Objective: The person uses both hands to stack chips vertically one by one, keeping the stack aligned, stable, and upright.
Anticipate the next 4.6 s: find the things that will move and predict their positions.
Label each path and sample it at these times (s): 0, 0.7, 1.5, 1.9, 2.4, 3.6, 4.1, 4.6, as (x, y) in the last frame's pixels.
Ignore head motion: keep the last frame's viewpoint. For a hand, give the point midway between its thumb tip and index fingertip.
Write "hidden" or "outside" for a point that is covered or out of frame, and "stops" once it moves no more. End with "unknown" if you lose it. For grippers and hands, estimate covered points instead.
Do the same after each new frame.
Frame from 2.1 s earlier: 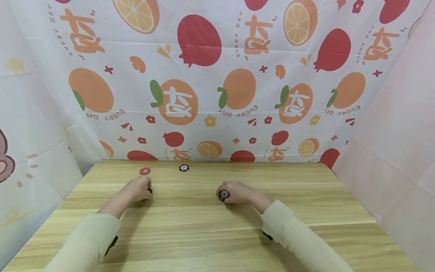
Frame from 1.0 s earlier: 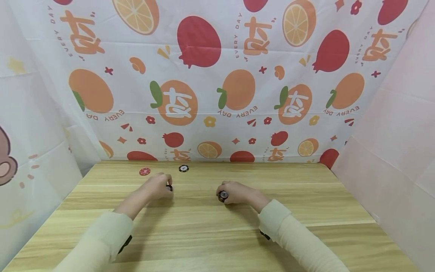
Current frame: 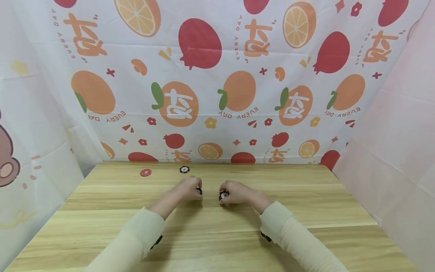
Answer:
dark purple poker chip: (199, 191) (203, 193) (209, 192) (211, 192) (218, 193) (226, 194) stops
left hand: (188, 194) (192, 196) (197, 196) (199, 196) (206, 196) (217, 197) (210, 199) (208, 198)

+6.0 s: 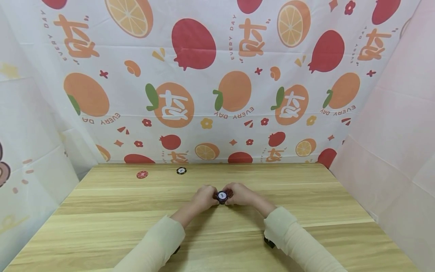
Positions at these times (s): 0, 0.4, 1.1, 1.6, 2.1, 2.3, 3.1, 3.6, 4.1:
black and white poker chip: (181, 171) (181, 171) (181, 171) (181, 171) (184, 170) (185, 172) (207, 180) (215, 190) (221, 193)
left hand: (206, 202) (206, 202) (185, 184) unknown

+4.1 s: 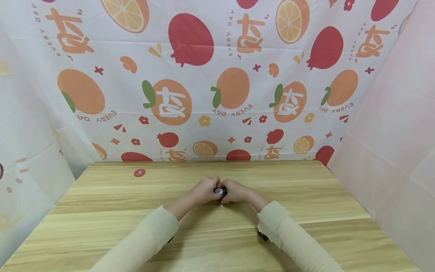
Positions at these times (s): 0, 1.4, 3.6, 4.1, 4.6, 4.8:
red poker chip: (139, 173) (139, 173) (139, 173) (148, 173) (157, 174) (161, 174)
left hand: (208, 192) (205, 196) (149, 174) unknown

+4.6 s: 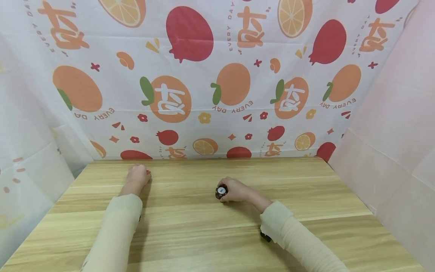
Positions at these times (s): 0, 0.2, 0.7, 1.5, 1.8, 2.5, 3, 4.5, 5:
red poker chip: (157, 172) (161, 172) (206, 180) (220, 188) stops

